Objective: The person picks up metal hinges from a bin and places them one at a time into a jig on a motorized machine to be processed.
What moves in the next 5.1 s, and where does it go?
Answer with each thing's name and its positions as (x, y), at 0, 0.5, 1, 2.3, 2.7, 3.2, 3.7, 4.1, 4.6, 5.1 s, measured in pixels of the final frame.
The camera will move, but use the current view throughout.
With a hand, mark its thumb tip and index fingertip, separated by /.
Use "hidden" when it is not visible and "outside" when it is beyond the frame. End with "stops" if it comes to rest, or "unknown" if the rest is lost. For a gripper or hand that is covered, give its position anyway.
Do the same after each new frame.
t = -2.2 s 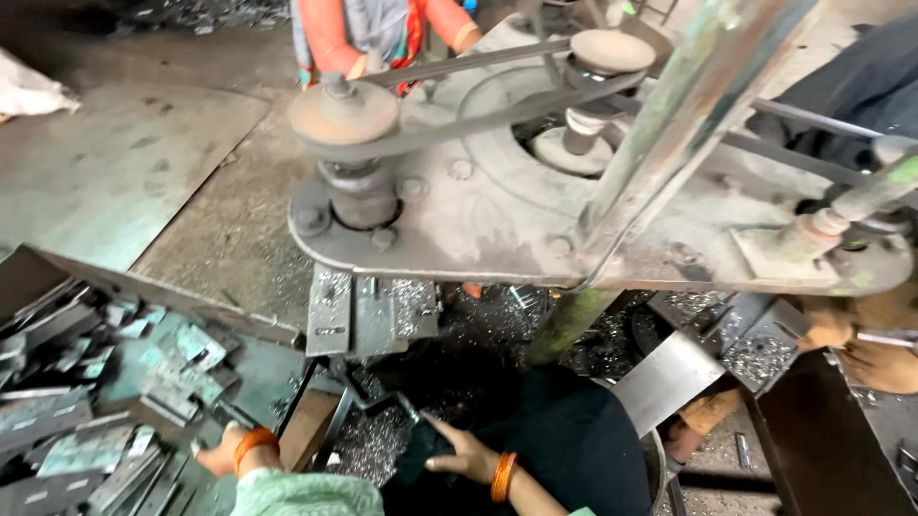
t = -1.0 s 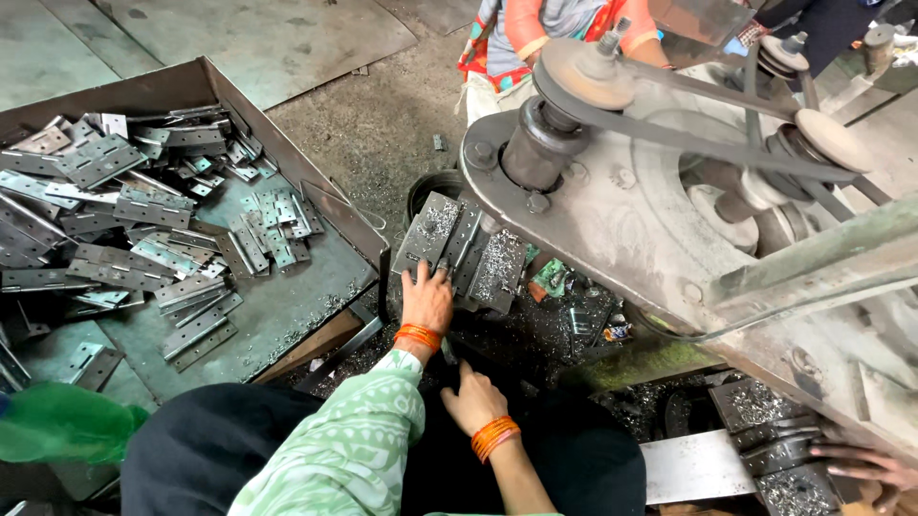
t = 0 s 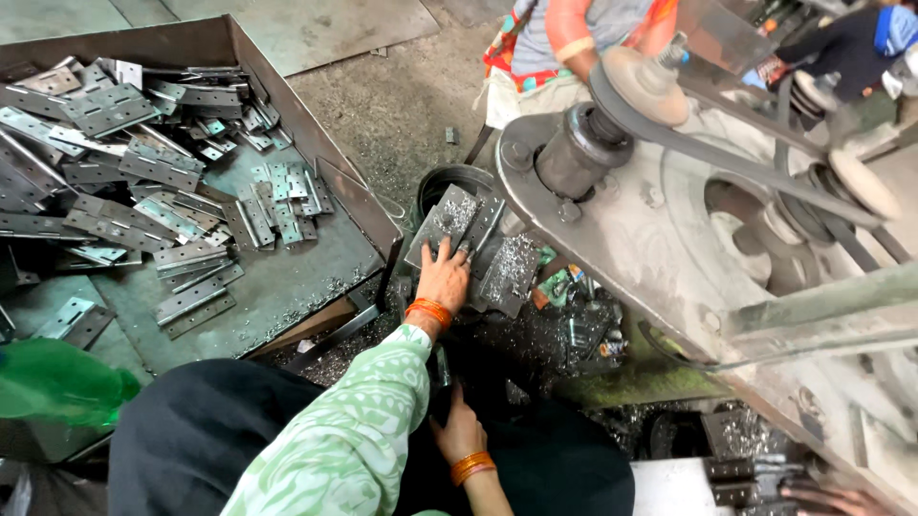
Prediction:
steel hinge: (480, 229) (486, 238) (479, 236) (436, 286) (485, 302) (469, 289) (468, 274) (461, 280) (470, 261) (469, 259)
bent metal lever with black grip: (445, 373) (442, 384) (434, 402) (455, 368) (455, 368) (455, 368) (444, 369) (445, 365) (438, 379) (442, 364)
left hand: (464, 271)/(467, 258) (463, 272)/(467, 259) (464, 268)/(466, 258) (438, 304)/(442, 284) (461, 294)/(462, 274) (448, 318)/(448, 300) (455, 298)/(452, 292) (444, 302)/(446, 294) (456, 290)/(453, 284) (455, 289)/(452, 283)
right hand: (434, 418)/(463, 379) (423, 423)/(449, 386) (416, 433)/(443, 394) (474, 360)/(496, 335) (509, 319)/(523, 304) (465, 355)/(477, 323) (431, 416)/(464, 376) (432, 412)/(465, 373) (424, 419)/(453, 382) (435, 403)/(459, 369)

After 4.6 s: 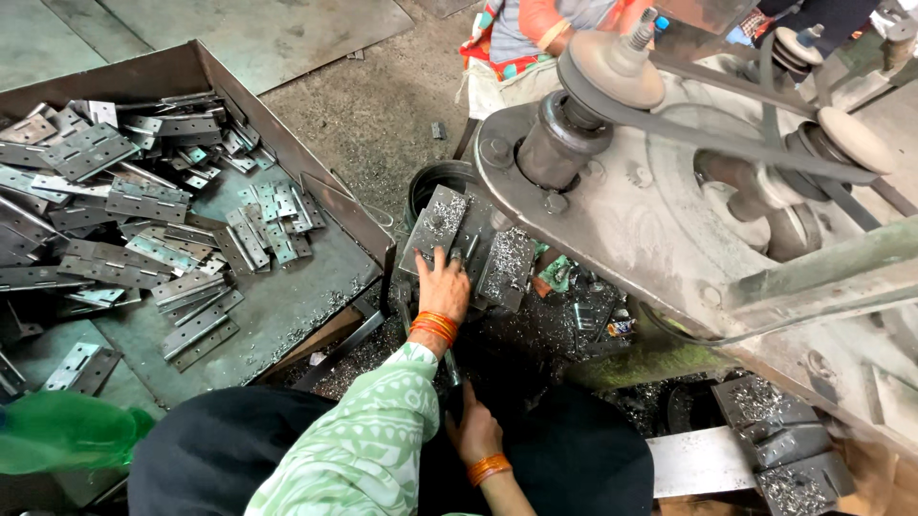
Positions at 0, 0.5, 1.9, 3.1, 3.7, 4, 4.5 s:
steel hinge: (470, 252) (470, 251) (472, 244) (468, 227) (475, 235) stops
steel hinge: (201, 335) (201, 335) (201, 335) (201, 335) (201, 335) (184, 342) (252, 344)
left hand: (460, 284)/(457, 278) (459, 282)/(455, 277) (454, 270)/(454, 261) (450, 268)/(449, 259) (240, 287)/(229, 287) (229, 301)/(210, 304) (290, 310)/(286, 301)
right hand: (444, 413)/(469, 374) (453, 396)/(473, 360) (441, 416)/(464, 377) (440, 421)/(460, 385) (449, 408)/(465, 374) stops

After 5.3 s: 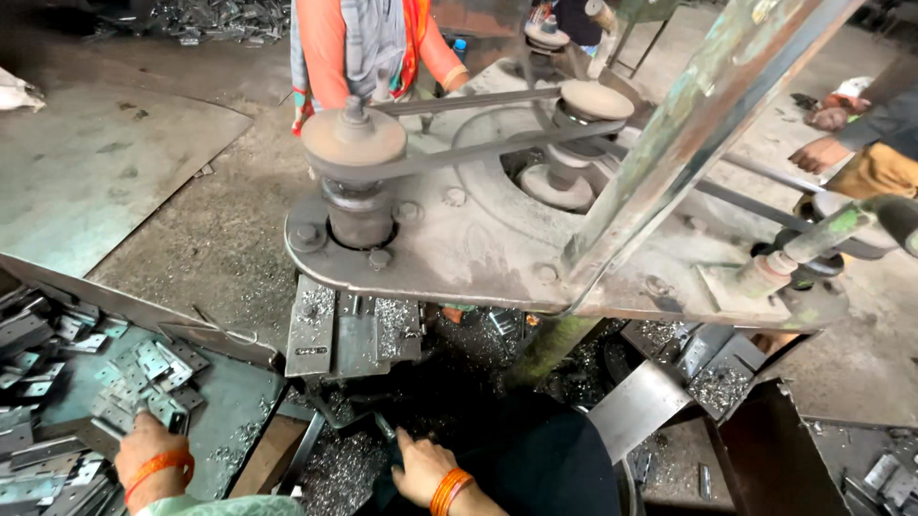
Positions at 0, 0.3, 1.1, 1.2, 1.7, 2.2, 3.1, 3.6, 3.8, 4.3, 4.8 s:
steel hinge: (165, 413) (265, 393) (357, 342) (358, 343) (357, 328) (356, 328) (341, 328) (338, 325) (337, 321) (340, 376) (324, 394)
bent metal lever with black grip: (386, 429) (383, 440) (380, 436) (380, 437) (391, 446) (389, 460) (377, 454) (380, 473) (375, 455) stops
left hand: (169, 433)/(148, 420) (255, 412)/(240, 366) (355, 388)/(354, 372) (355, 381)/(354, 371) (354, 371)/(350, 353) (352, 360)/(350, 347) (349, 360)/(348, 348) (348, 349)/(346, 337) (345, 356)/(344, 342) (342, 419)/(342, 398) (335, 402)/(329, 382)
right hand: (395, 472)/(403, 426) (392, 486)/(402, 438) (390, 481)/(401, 436) (390, 479)/(401, 439) (399, 502)/(410, 449) (397, 514)/(406, 462) (387, 503)/(399, 449) outside/(400, 469) (387, 505)/(397, 453) (385, 495)/(396, 443) (392, 446)/(400, 401)

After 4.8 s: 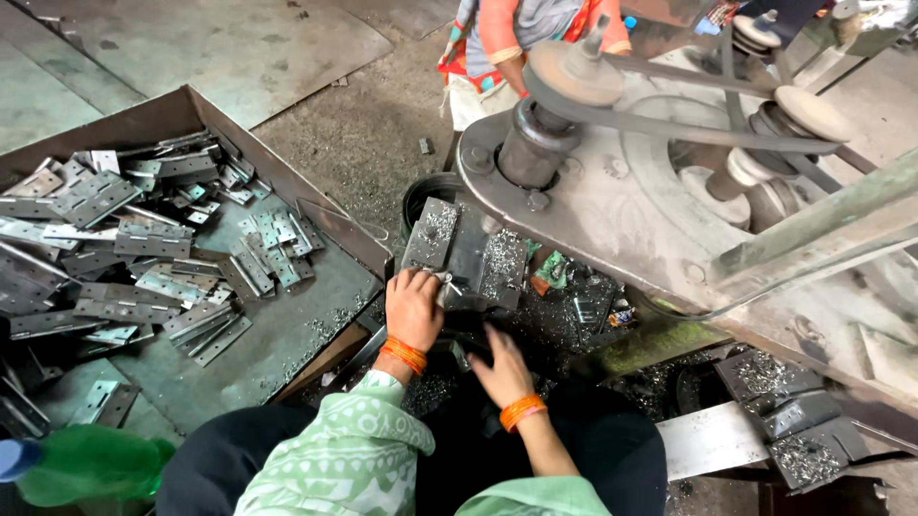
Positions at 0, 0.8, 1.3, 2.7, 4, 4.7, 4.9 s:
steel hinge: (446, 284) (458, 278) (451, 258) (447, 244) (443, 234) stops
steel hinge: (252, 272) (252, 272) (252, 272) (252, 272) (252, 272) (229, 284) (229, 282)
bent metal lever with black grip: (460, 355) (460, 355) (447, 376) (439, 374) (437, 387) (426, 363) (429, 362)
left hand: (438, 300)/(437, 281) (439, 320)/(441, 295) (442, 291)/(441, 281) (434, 279)/(434, 266) (436, 275)/(436, 265) (242, 307)/(214, 307) (242, 303)/(212, 298)
right hand: (471, 356)/(488, 321) (461, 325)/(465, 294) (443, 429)/(463, 383) (436, 423)/(455, 382) (432, 431)/(446, 390) (431, 404)/(442, 367) (432, 403)/(444, 365)

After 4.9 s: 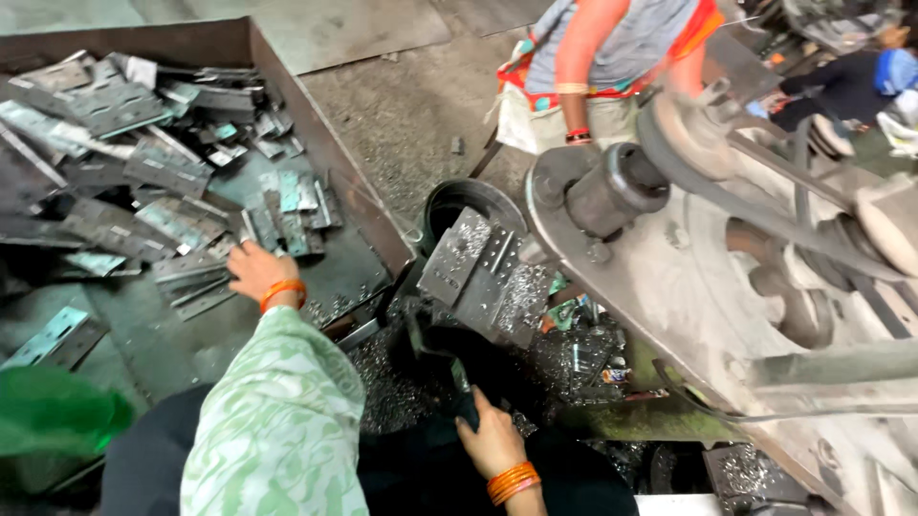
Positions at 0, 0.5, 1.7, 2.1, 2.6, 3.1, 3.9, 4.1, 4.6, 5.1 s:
steel hinge: (258, 231) (264, 227) (468, 293) (482, 284) (488, 264) (496, 250) (487, 256) (486, 254) (490, 252) (492, 249)
bent metal lever with black grip: (460, 377) (475, 369) (461, 372) (466, 378) (460, 372) (452, 382) (453, 370) (454, 368) (451, 376) (444, 390)
left hand: (279, 260)/(252, 248) (271, 241)/(243, 232) (456, 306)/(442, 276) (473, 312)/(469, 306) (468, 304)/(467, 300) (472, 303)/(470, 295) (465, 301)/(463, 290) (466, 300)/(462, 295) (466, 304)/(464, 297) (470, 286)/(470, 278)
right hand: (458, 421)/(475, 385) (471, 416)/(490, 375) (455, 411)/(474, 376) (456, 408)/(472, 374) (454, 411)/(473, 374) (438, 429)/(465, 388) (445, 411)/(468, 372) (449, 405)/(468, 368) (443, 419)/(468, 381) (431, 434)/(456, 393)

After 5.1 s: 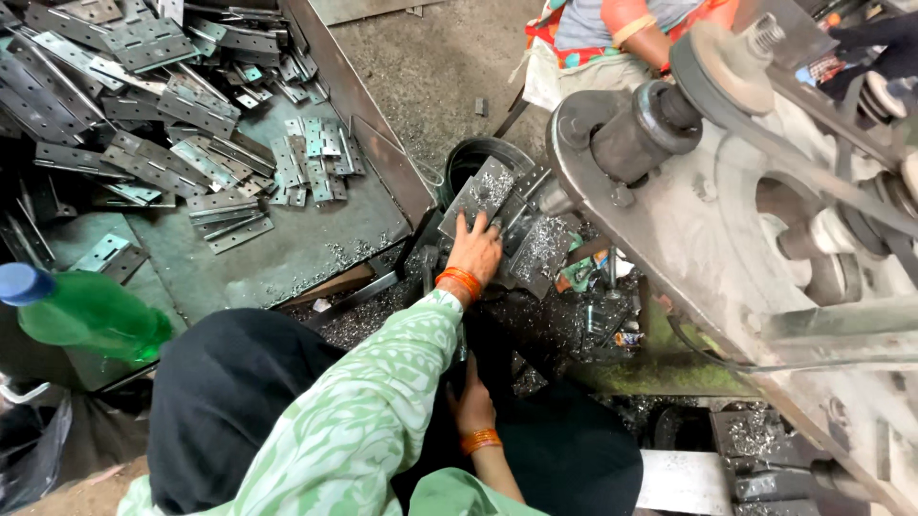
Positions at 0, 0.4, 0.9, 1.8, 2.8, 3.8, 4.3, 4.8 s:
steel hinge: (518, 212) (515, 220) (518, 223) (520, 219) (524, 233) (527, 226) stops
bent metal lever with black grip: (462, 348) (460, 353) (463, 341) (462, 348) (488, 331) (517, 322) (520, 326) (510, 319)
left hand: (493, 248)/(494, 241) (496, 242)/(497, 235) (492, 252)/(494, 243) (500, 248)/(501, 235) (496, 266)/(494, 256) (483, 261)/(499, 242) (478, 256)/(496, 241) (483, 253)/(493, 244)
right hand: (447, 389)/(473, 353) (446, 394)/(472, 355) (455, 385)/(479, 352) (449, 398)/(477, 358) (473, 375)/(499, 341) (527, 377)/(519, 343) (524, 380)/(525, 347) (518, 376)/(515, 346)

